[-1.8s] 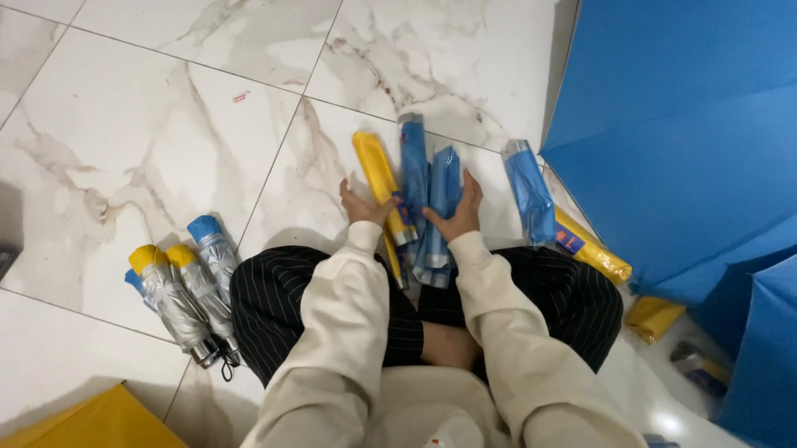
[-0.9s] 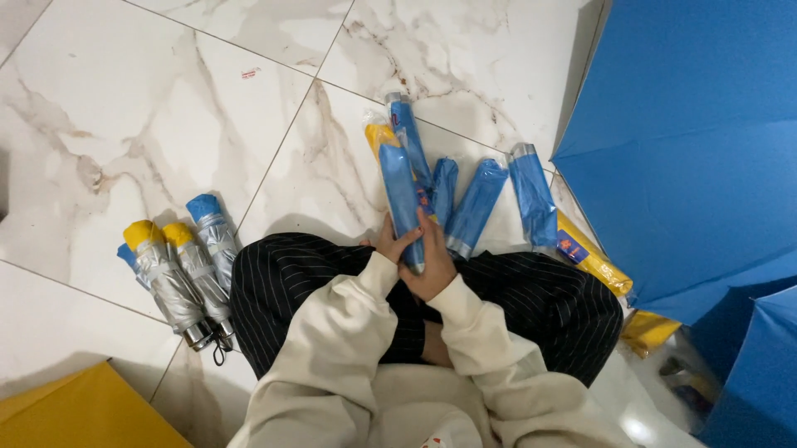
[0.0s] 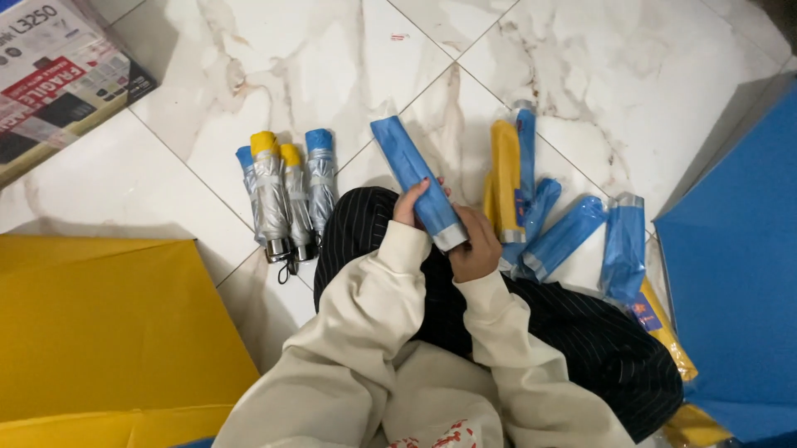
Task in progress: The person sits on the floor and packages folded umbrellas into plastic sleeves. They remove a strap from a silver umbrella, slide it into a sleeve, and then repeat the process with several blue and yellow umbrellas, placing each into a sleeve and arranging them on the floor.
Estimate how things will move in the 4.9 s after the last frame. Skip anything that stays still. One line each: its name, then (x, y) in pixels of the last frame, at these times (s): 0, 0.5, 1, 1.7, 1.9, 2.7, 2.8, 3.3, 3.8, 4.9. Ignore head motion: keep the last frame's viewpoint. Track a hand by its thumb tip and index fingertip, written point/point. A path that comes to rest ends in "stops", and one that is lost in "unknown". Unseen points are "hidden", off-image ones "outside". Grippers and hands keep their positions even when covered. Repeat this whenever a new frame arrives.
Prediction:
blue fabric umbrella sleeve: (417, 182) (371, 180) (535, 217) (311, 167) (191, 173) (231, 167) (242, 162) (460, 161) (480, 160) (497, 177)
clear plastic wrapper with printed logo: (413, 175) (366, 171) (371, 128) (393, 148) stops
folded silver umbrella with blue tip: (320, 184) (320, 184) (320, 184) (320, 181) (321, 180) (318, 186) (349, 188) (480, 286) (472, 293) (481, 286)
left hand: (429, 182)/(429, 178) (377, 161)/(374, 158) (409, 133)/(379, 154) (318, 186)/(312, 174) (207, 200)/(208, 184) (242, 190)/(236, 176) (259, 186)/(253, 169) (462, 176)/(460, 170) (484, 191)/(467, 171) (477, 219)/(475, 209)
right hand: (463, 224)/(454, 204) (416, 216)/(411, 187) (581, 256)/(581, 239) (337, 235)/(346, 199) (293, 231)/(311, 194) (311, 211)/(294, 184) (358, 155)/(335, 163) (531, 253)/(470, 250) (493, 243)/(516, 215) (498, 232)/(513, 216)

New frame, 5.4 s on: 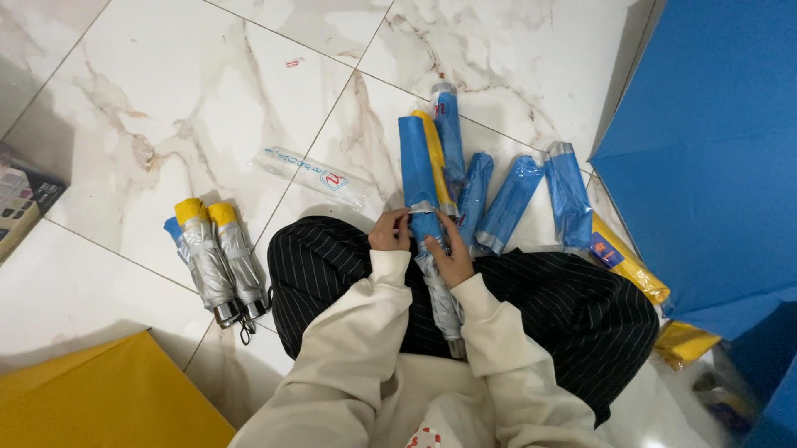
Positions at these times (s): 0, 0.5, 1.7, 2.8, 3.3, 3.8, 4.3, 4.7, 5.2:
blue fabric umbrella sleeve: (418, 165) (410, 177) (419, 166) (374, 170) (375, 168) (345, 173) (344, 175) (367, 173) (382, 172)
folded silver umbrella with blue tip: (440, 281) (444, 284) (450, 284) (422, 276) (420, 274) (414, 252) (412, 253) (411, 243) (404, 245)
left hand: (404, 216)/(408, 210) (418, 219)/(420, 215) (428, 224)/(431, 223) (411, 204)/(393, 210) (392, 261)/(411, 225) (385, 205)/(401, 206) (381, 206)/(396, 210) (400, 216)/(413, 218) (398, 217)/(414, 224)
right hand: (425, 234)/(436, 209) (433, 231)/(446, 209) (444, 236)/(457, 221) (416, 278)/(430, 262) (429, 244)/(405, 269) (418, 281)/(430, 252) (416, 282)/(438, 248) (433, 246)/(406, 254) (432, 258)/(423, 252)

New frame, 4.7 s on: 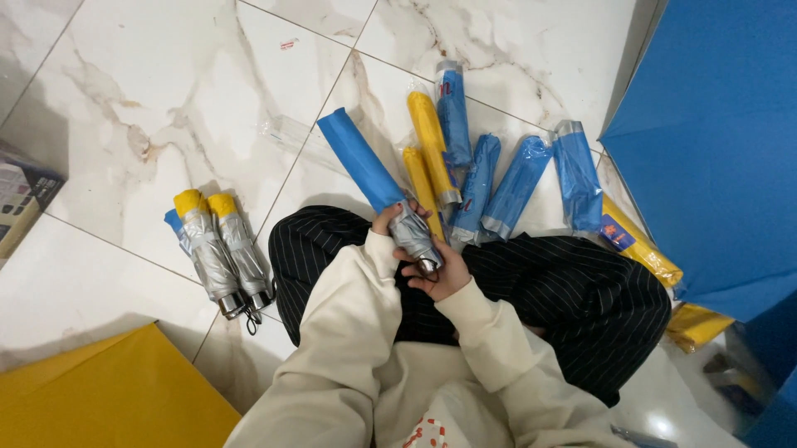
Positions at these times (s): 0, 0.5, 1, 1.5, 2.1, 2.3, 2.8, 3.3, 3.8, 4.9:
blue fabric umbrella sleeve: (362, 162) (378, 161) (371, 164) (393, 175) (404, 189) (400, 187) (414, 188) (415, 190) (415, 186) (453, 238)
clear plastic wrapper with printed logo: (303, 142) (303, 142) (303, 142) (303, 142) (303, 142) (303, 142) (303, 142) (303, 142) (303, 142) (384, 162)
folded silver umbrella with blue tip: (411, 233) (403, 235) (401, 234) (408, 220) (428, 231) (426, 235) hidden hidden hidden hidden
left hand: (398, 206)/(412, 207) (396, 207)/(412, 213) (399, 207)/(410, 211) (412, 204)/(424, 214) (420, 197)/(419, 217) (426, 202)/(416, 215) (443, 206)/(424, 210) (449, 235)/(437, 221) (432, 251)/(435, 235) (393, 200)/(397, 180)
right hand: (433, 235)/(406, 244) (432, 247)/(423, 242) (406, 278)/(417, 244) (404, 236)/(440, 213) (434, 246)/(435, 222) (426, 252)/(432, 232) (427, 217)/(435, 204) (427, 206)/(436, 193) (425, 213)/(439, 196) (462, 254)/(460, 221)

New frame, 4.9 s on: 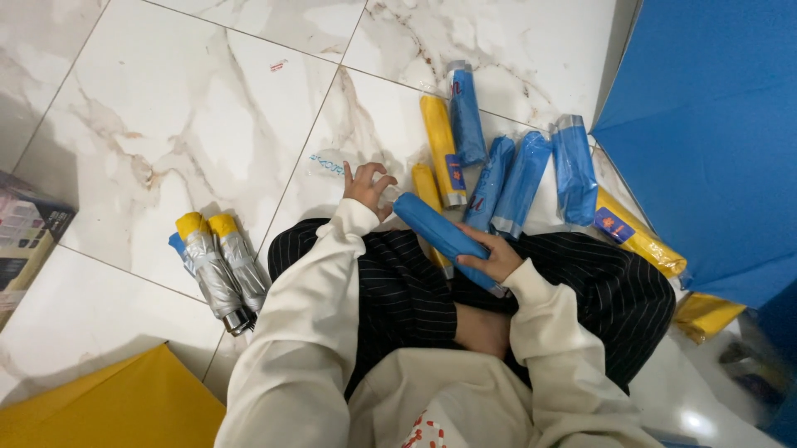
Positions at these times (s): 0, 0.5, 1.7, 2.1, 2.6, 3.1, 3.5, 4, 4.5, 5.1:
blue fabric umbrella sleeve: (448, 240) (447, 246) (440, 240) (442, 228) (434, 229) (419, 225) (410, 223) (393, 218) (394, 217) (358, 206)
clear plastic wrapper with printed logo: (349, 172) (355, 173) (359, 164) (349, 176) (351, 176) (346, 197) (349, 202) (358, 207) (375, 212) (354, 205)
folded silver umbrella with blue tip: hidden hidden hidden hidden hidden hidden hidden hidden (440, 229) (405, 214)
left hand: (389, 206)/(392, 186) (392, 218)/(400, 198) (395, 223)/(407, 195) (404, 219)/(411, 194) (404, 220)/(417, 196) (412, 233)/(418, 207) (412, 235)/(420, 207) (413, 237)/(418, 208) (414, 236)/(418, 205) (410, 225)/(410, 198)
right hand: (458, 256)/(455, 223) (458, 264)/(454, 229) (455, 261)/(450, 224) (468, 253)/(458, 220) (450, 254)/(440, 222) (423, 243)/(428, 219) (440, 238)/(426, 221) (416, 230)/(425, 208) (456, 239)/(457, 215) (419, 241)/(416, 212)

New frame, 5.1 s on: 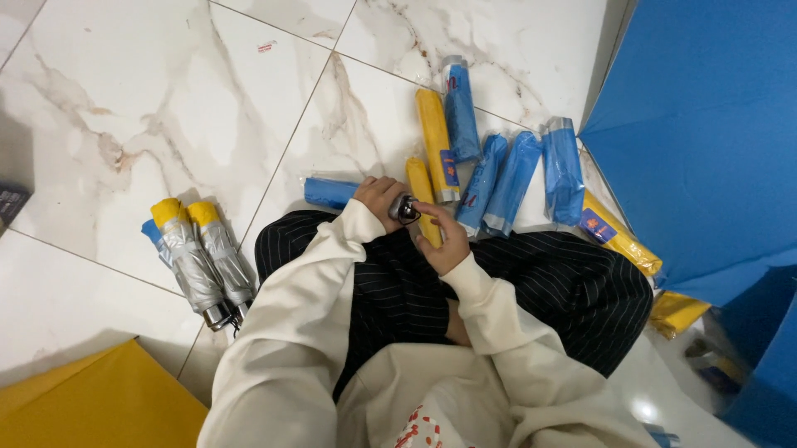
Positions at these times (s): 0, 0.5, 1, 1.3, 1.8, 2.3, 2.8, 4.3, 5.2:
blue fabric umbrella sleeve: (355, 198) (367, 199) (327, 121) (321, 125) stops
clear plastic wrapper with printed logo: (352, 197) (364, 198) (327, 121) (321, 125) stops
folded silver umbrella with blue tip: (400, 208) (412, 211) (343, 171) (341, 175) (338, 182) stops
yellow fabric umbrella sleeve: (423, 199) (423, 199) (423, 199) (423, 199) (419, 204) (394, 172) (337, 166) (293, 174) (67, 320)
clear plastic wrapper: hidden hidden hidden hidden (419, 205) (392, 165) (336, 158) (302, 161) (302, 161)
left hand: (405, 220)/(407, 192) (422, 227)/(418, 183) (349, 189)/(332, 151) (354, 193)/(342, 170) (390, 197)/(383, 183) (401, 190)/(395, 178) (371, 181)/(359, 169) (308, 194)/(312, 165) (113, 302)/(120, 287)
right hand: (417, 236)/(416, 206) (426, 197)/(421, 206) (342, 177)/(338, 157) (356, 195)/(347, 178) (423, 242)/(434, 211) (410, 200)/(418, 175) (382, 206)/(395, 231) (359, 215)/(364, 239) (201, 289)/(198, 269)

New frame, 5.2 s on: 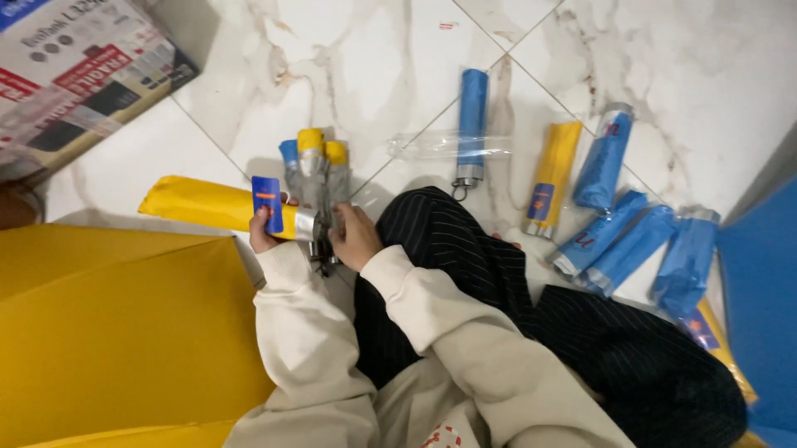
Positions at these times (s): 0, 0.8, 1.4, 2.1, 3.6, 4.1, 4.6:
yellow fabric umbrella sleeve: (228, 208) (296, 223) (420, 155) (562, 191) (528, 181) (520, 169) (504, 156)
folded silver umbrella with yellow tip: (313, 187) (330, 211) (543, 263) (578, 329) (547, 276) (541, 275) (538, 267)
left hand: (266, 208)/(272, 197) (313, 235)/(311, 235) (446, 180)/(461, 168) (576, 214)/(592, 209) (564, 235)/(541, 221) (553, 226)/(545, 219) (549, 219)/(533, 204)
right hand: (332, 228)/(334, 209) (308, 206)/(338, 204) (555, 280)/(521, 229) (586, 323)/(600, 280) (560, 290)/(587, 270) (561, 315)/(583, 270) (563, 318)/(582, 290)

